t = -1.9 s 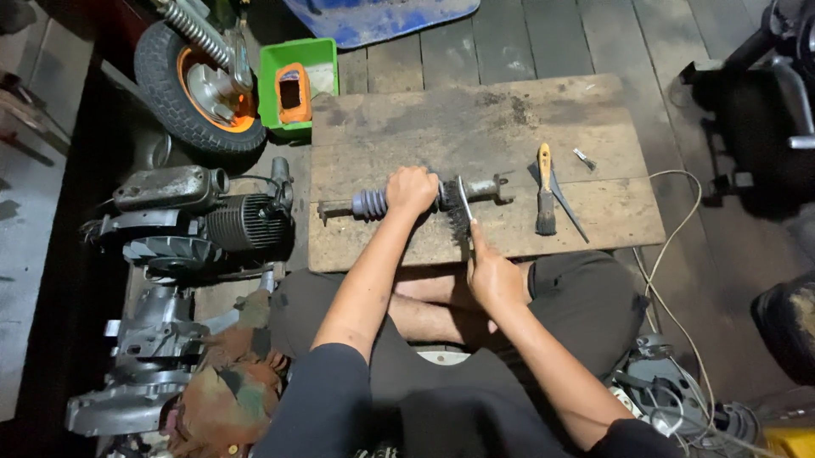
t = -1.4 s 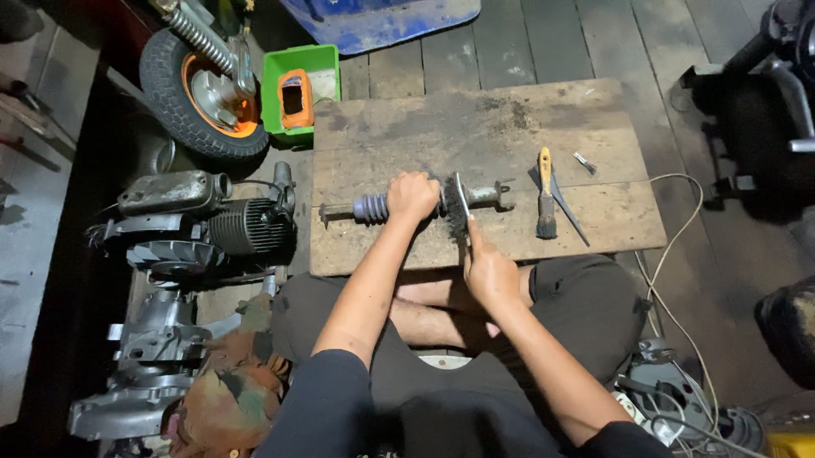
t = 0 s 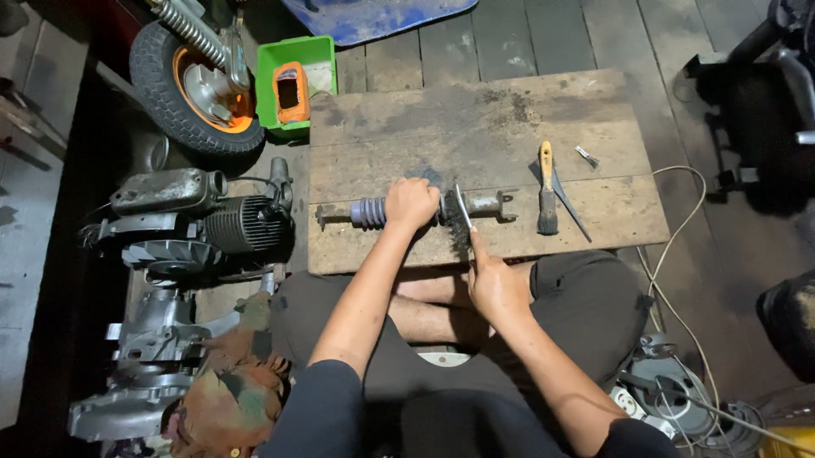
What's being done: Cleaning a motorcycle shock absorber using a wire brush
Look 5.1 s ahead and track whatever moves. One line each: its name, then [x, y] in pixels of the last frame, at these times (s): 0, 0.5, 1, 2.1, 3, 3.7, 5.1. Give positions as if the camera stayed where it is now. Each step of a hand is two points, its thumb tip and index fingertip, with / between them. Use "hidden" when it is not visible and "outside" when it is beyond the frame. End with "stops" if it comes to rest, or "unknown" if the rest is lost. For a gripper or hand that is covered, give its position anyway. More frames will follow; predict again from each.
wire brush with pale handle: [462, 224] [459, 208] [457, 189] [459, 204] [456, 194] stops
left hand: [429, 189]/[428, 191] [439, 178]/[427, 183] [436, 173]/[423, 179] [428, 167]/[423, 179] stops
right hand: [476, 268]/[476, 230] [469, 254]/[470, 217] [464, 232]/[465, 197] [466, 249]/[468, 214] [463, 234]/[463, 200] [464, 246]/[466, 211] [467, 237]/[466, 202]

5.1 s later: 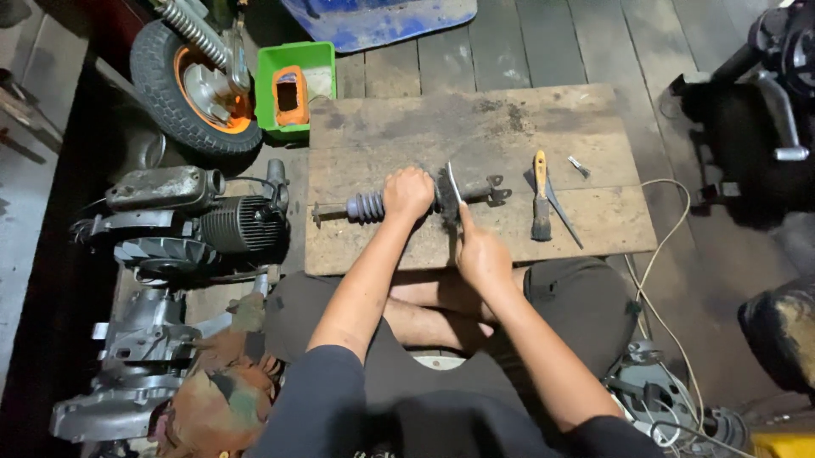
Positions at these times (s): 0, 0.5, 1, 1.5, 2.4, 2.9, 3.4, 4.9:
right hand: [464, 239]/[462, 205] [462, 242]/[463, 209] [461, 235]/[460, 201] [460, 234]/[462, 199] [461, 240]/[461, 205] [465, 243]/[465, 209] [465, 247]/[466, 214] [464, 257]/[466, 220]

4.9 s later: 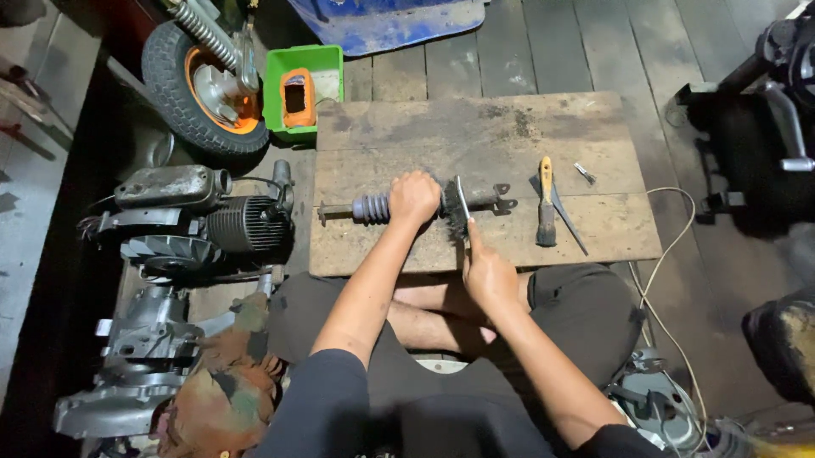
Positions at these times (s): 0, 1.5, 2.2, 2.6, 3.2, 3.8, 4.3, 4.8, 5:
wire brush with pale handle: [462, 215] [461, 202] [460, 211] [460, 200] [460, 208] [461, 212] [461, 212] [461, 212] [459, 198]
right hand: [468, 260]/[470, 223] [465, 244]/[467, 207] [468, 253]/[469, 218] [464, 238]/[466, 205] [468, 250]/[469, 216] [467, 253]/[470, 220] [469, 254]/[469, 220] [469, 256]/[469, 221] [464, 240]/[467, 205]

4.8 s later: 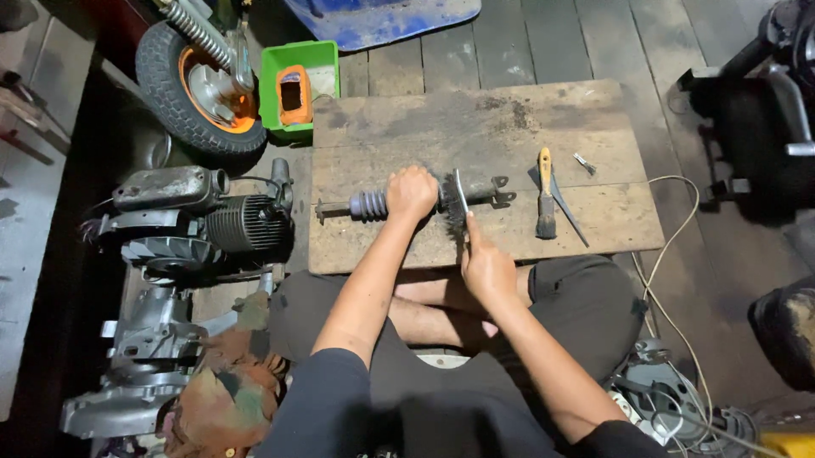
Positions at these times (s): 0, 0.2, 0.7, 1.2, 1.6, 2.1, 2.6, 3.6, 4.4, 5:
wire brush with pale handle: [460, 207] [457, 194] [457, 198] [459, 200] [459, 207] [459, 205] [459, 205] [456, 193] stops
right hand: [468, 252]/[468, 217] [463, 235]/[465, 200] [467, 239]/[467, 204] [467, 241]/[467, 207] [468, 249]/[468, 212] [467, 249]/[468, 213] [469, 246]/[468, 212] [463, 234]/[463, 199] [464, 239]/[465, 205] [463, 232]/[462, 199]

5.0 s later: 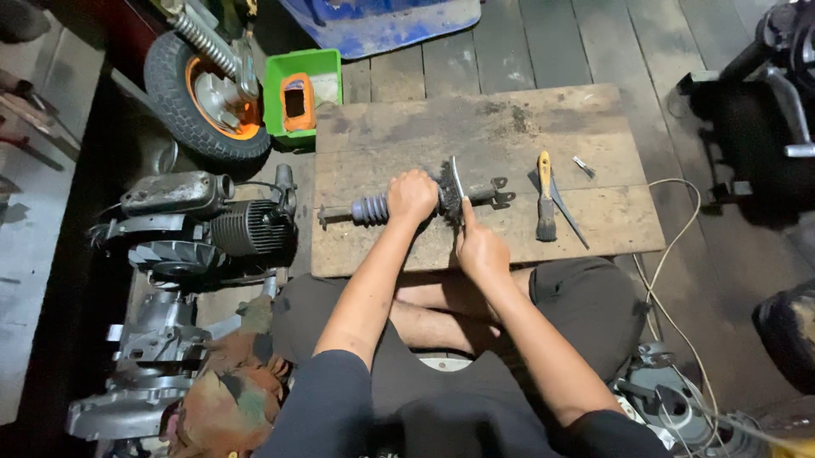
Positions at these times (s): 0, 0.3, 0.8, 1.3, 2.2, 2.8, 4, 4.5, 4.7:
right hand: [463, 235]/[463, 203] [468, 253]/[468, 220] [466, 240]/[467, 208] [464, 239]/[466, 207] [465, 238]/[467, 207] [464, 238]/[467, 209] [467, 231]/[469, 200] [461, 234]/[462, 198] [458, 235]/[458, 201]

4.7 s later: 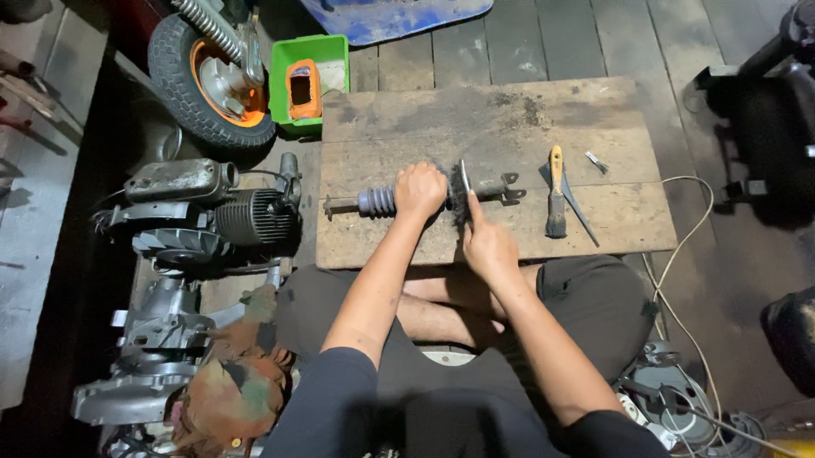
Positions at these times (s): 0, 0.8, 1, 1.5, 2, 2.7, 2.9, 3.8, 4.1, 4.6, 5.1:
wire brush with pale handle: [463, 197] [464, 191] [467, 208] [467, 210] [467, 206] [469, 223] [468, 223] [461, 188] [461, 190] [463, 195] [463, 181]
right hand: [466, 229]/[467, 194] [471, 223]/[472, 186] [472, 241]/[472, 205] [471, 244]/[473, 207] [473, 242]/[473, 205] [476, 258]/[478, 222] [473, 258]/[476, 223] [469, 223]/[469, 185] [469, 224]/[469, 189] [469, 231]/[470, 191] [471, 213]/[470, 177]

